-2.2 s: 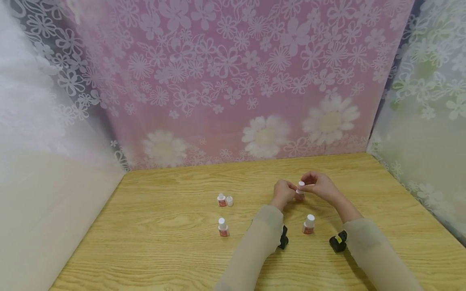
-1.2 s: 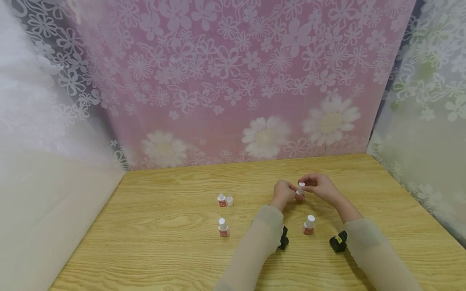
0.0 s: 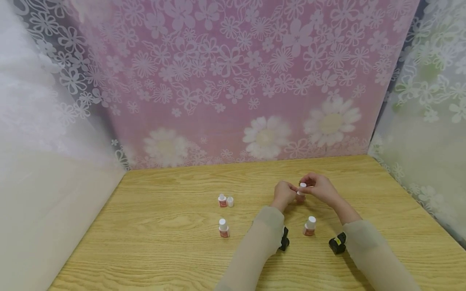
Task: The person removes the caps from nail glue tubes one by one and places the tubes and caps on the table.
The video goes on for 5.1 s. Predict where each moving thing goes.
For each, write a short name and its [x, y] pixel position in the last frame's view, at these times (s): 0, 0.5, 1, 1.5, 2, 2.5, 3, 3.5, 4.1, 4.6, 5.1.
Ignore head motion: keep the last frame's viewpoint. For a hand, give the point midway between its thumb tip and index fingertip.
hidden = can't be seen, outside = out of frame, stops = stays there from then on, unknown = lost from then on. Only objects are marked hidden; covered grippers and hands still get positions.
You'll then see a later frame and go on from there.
white nail glue brush cap: [303, 187] [302, 187] [302, 186] [302, 187] [302, 185] [305, 181] [305, 181] [306, 181] stops
right hand: [304, 186] [303, 185] [304, 186] [304, 186] [305, 184] [307, 180] [307, 180] [308, 180] [308, 181] [309, 179] [311, 177]

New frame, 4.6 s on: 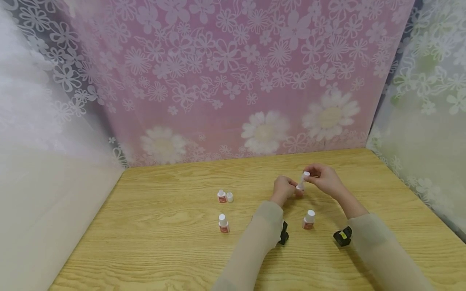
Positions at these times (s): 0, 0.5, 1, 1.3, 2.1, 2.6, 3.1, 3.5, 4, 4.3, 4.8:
white nail glue brush cap: [306, 175] [307, 174] [309, 172] [310, 171] [315, 173] [318, 172] [317, 172] [319, 171] [319, 170] [319, 170] [316, 175]
right hand: [308, 174] [310, 172] [311, 171] [313, 169] [319, 169] [323, 168] [323, 170] [325, 173] [325, 173] [323, 171] [319, 175]

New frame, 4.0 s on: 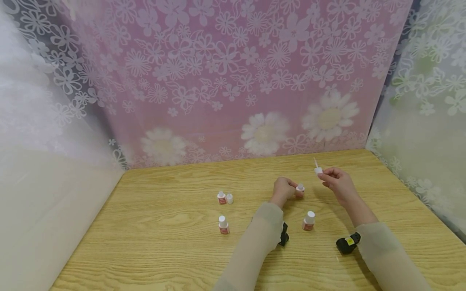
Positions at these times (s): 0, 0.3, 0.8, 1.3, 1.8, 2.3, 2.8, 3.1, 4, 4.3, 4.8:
white nail glue brush cap: [319, 171] [318, 171] [316, 176] [312, 184] [310, 189] stops
left hand: [305, 191] [306, 191] [305, 191] [305, 191] [305, 192] [305, 191] [305, 191] [305, 191] [303, 179] [297, 184] [260, 191]
right hand: [324, 174] [322, 172] [319, 175] [316, 185] [313, 190] [313, 192] [314, 191] [313, 190] [317, 180] [309, 185] [288, 193]

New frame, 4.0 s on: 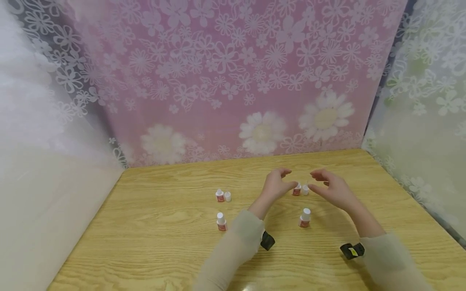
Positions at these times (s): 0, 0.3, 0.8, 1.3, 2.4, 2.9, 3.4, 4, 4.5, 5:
left hand: [299, 177] [292, 181] [257, 188] [232, 198] [223, 213] [226, 222] [228, 224] stops
right hand: [313, 178] [304, 182] [283, 190] [262, 197] [236, 210] [223, 216] [223, 220] stops

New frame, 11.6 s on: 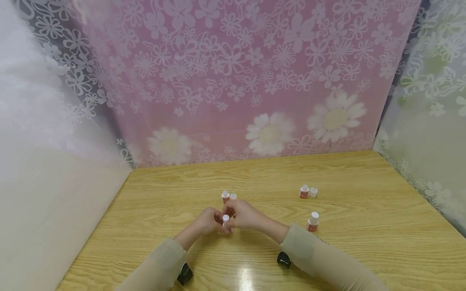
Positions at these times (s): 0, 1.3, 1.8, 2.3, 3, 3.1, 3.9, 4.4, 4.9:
white nail glue brush cap: [226, 219] [226, 219] [225, 219] [224, 217] [223, 211] [224, 211] stops
right hand: [229, 220] [230, 222] [229, 221] [229, 218] [227, 212] [227, 212] [229, 211] stops

